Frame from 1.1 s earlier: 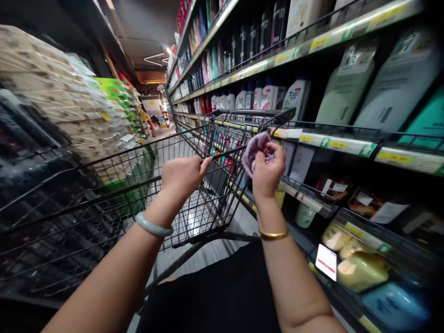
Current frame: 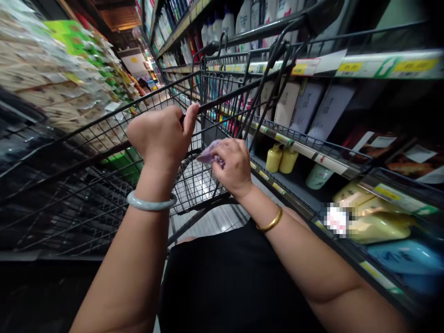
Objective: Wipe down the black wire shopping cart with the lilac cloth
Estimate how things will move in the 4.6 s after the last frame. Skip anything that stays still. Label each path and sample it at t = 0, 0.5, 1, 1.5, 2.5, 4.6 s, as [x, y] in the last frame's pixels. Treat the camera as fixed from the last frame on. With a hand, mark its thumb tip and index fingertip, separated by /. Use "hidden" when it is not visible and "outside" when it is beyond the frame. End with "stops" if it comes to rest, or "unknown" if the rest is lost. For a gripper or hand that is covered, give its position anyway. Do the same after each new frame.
black wire shopping cart: [153, 157] [163, 148] [167, 149] [163, 152] [151, 162] hidden
lilac cloth: [211, 154] [199, 173] [207, 158] [208, 153] [193, 161] [212, 133]
left hand: [195, 106]/[181, 124] [181, 105]/[173, 128] [172, 105]/[169, 130] [176, 117]/[171, 133] [129, 138]/[124, 149] unknown
right hand: [216, 158]/[211, 154] [201, 176]/[197, 173] [209, 162]/[205, 159] [207, 159]/[202, 153] [206, 161]/[197, 157] [196, 147]/[200, 132]

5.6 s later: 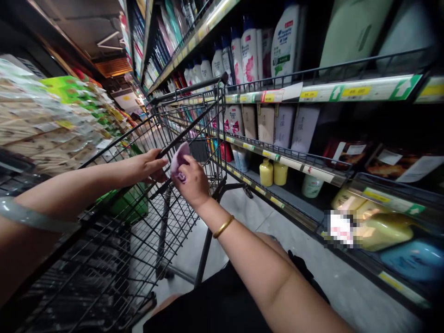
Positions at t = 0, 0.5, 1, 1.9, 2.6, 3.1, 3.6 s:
black wire shopping cart: [142, 194] [151, 182] [153, 187] [145, 195] [152, 189] [150, 187] [149, 187]
lilac cloth: [180, 162] [174, 163] [187, 179] [187, 179] [196, 183] [190, 178] [185, 180]
left hand: [169, 162]/[166, 160] [172, 158]/[167, 146] [165, 163]/[151, 176] [170, 165]/[163, 176] [180, 149]/[179, 162] [186, 145]/[187, 154] [193, 143]/[187, 152]
right hand: [172, 173]/[176, 173] [173, 168]/[175, 167] [182, 174]/[181, 169] [183, 175]/[184, 171] [190, 177]/[193, 173] [183, 170]/[186, 166] [179, 178]/[181, 173]

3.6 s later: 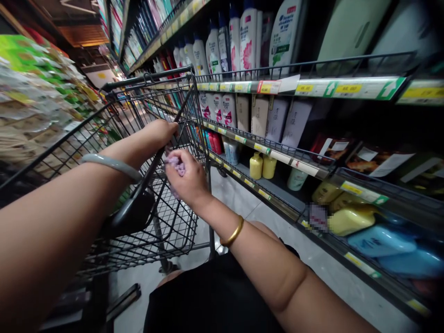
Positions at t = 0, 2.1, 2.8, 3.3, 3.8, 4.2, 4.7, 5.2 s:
black wire shopping cart: [132, 176] [143, 168] [124, 168] [124, 171] [124, 169] [132, 166] [128, 164] [132, 165]
lilac cloth: [175, 168] [191, 185] [188, 183] [189, 175] [211, 157] [218, 151] [223, 158] [227, 157]
left hand: [184, 131]/[176, 140] [166, 159]/[150, 191] [128, 186]/[122, 196] [153, 197]/[133, 201] [190, 169]/[164, 183] [206, 155]/[181, 168] [209, 146]/[190, 157] [211, 144]/[191, 157]
right hand: [168, 166]/[170, 161] [182, 175]/[184, 172] [180, 172]/[182, 169] [186, 161]/[188, 159] [208, 149]/[209, 144] [219, 142]/[222, 139] [223, 145]/[225, 144] [224, 146]/[226, 145]

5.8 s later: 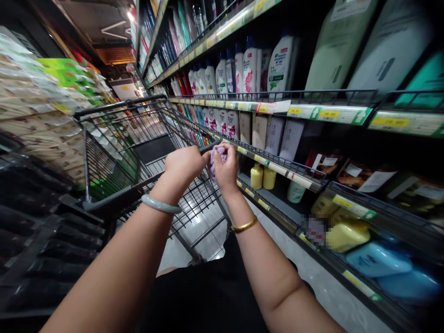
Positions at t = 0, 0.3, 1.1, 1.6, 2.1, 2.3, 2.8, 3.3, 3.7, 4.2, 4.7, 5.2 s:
lilac cloth: [218, 157] [219, 162] [206, 165] [223, 162] [219, 169] [214, 166] [221, 165] [219, 165] [217, 162] [219, 160] [220, 157] [224, 157]
left hand: [212, 152]/[197, 160] [179, 158]/[168, 163] [150, 185]/[138, 196] [172, 178]/[151, 197] [185, 175]/[163, 195] [190, 172]/[170, 192] [196, 169]/[178, 189] [195, 170]/[186, 184] [157, 169]/[161, 187] [155, 174]/[163, 193] [167, 172]/[169, 192] [171, 170]/[172, 185]
right hand: [220, 153]/[222, 151] [218, 156]/[220, 154] [207, 157]/[209, 154] [218, 158]/[219, 157] [215, 159]/[218, 159] [210, 158]/[213, 157] [217, 156]/[219, 157] [215, 155]/[218, 155] [213, 155]/[217, 153] [216, 155]/[218, 155] [214, 148]/[218, 146] [217, 151]/[220, 150]

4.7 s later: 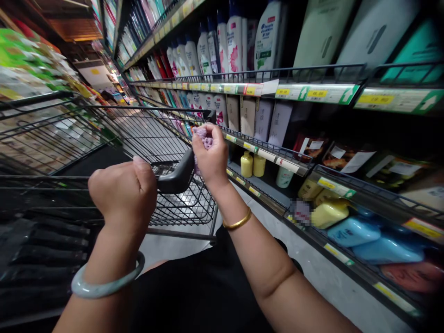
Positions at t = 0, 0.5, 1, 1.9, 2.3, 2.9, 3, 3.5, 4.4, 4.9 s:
black wire shopping cart: [121, 165] [119, 166] [120, 163] [116, 166] [99, 168] [116, 171] [123, 168] [138, 165] [121, 172] [120, 172]
lilac cloth: [203, 143] [207, 144] [206, 146] [204, 146] [201, 144] [200, 147] [201, 144] [209, 144] [208, 153] [210, 155]
left hand: [139, 163]/[147, 185] [145, 160]/[150, 177] [146, 158]/[151, 170] [146, 159]/[151, 173] [144, 161]/[146, 181] [128, 178]/[127, 204] [133, 176]/[131, 201] [151, 156]/[154, 170] [166, 141]/[163, 157] [168, 139]/[163, 150]
right hand: [195, 134]/[200, 132] [199, 138]/[203, 136] [199, 140]/[203, 139] [198, 138]/[201, 137] [193, 138]/[197, 137] [192, 142]/[194, 137] [193, 140]/[196, 135] [205, 139]/[207, 137] [204, 144]/[205, 145] [206, 149]/[206, 149]

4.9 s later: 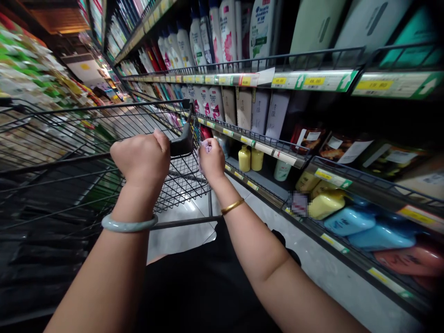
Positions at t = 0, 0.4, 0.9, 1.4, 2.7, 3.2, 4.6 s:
black wire shopping cart: [111, 166] [109, 166] [108, 165] [103, 167] [96, 175] [97, 168] hidden
lilac cloth: [205, 149] [205, 152] [204, 152] [197, 141] [198, 150] [200, 143] [192, 140]
left hand: [159, 132]/[156, 144] [158, 131]/[157, 143] [159, 132]/[157, 145] [144, 138]/[142, 148] [119, 143]/[105, 160] [134, 136]/[123, 150] unknown
right hand: [201, 143]/[201, 143] [201, 142]/[202, 142] [199, 141]/[200, 141] [192, 129]/[197, 129] [197, 138]/[199, 136] [201, 130]/[203, 130] [187, 136]/[185, 134]

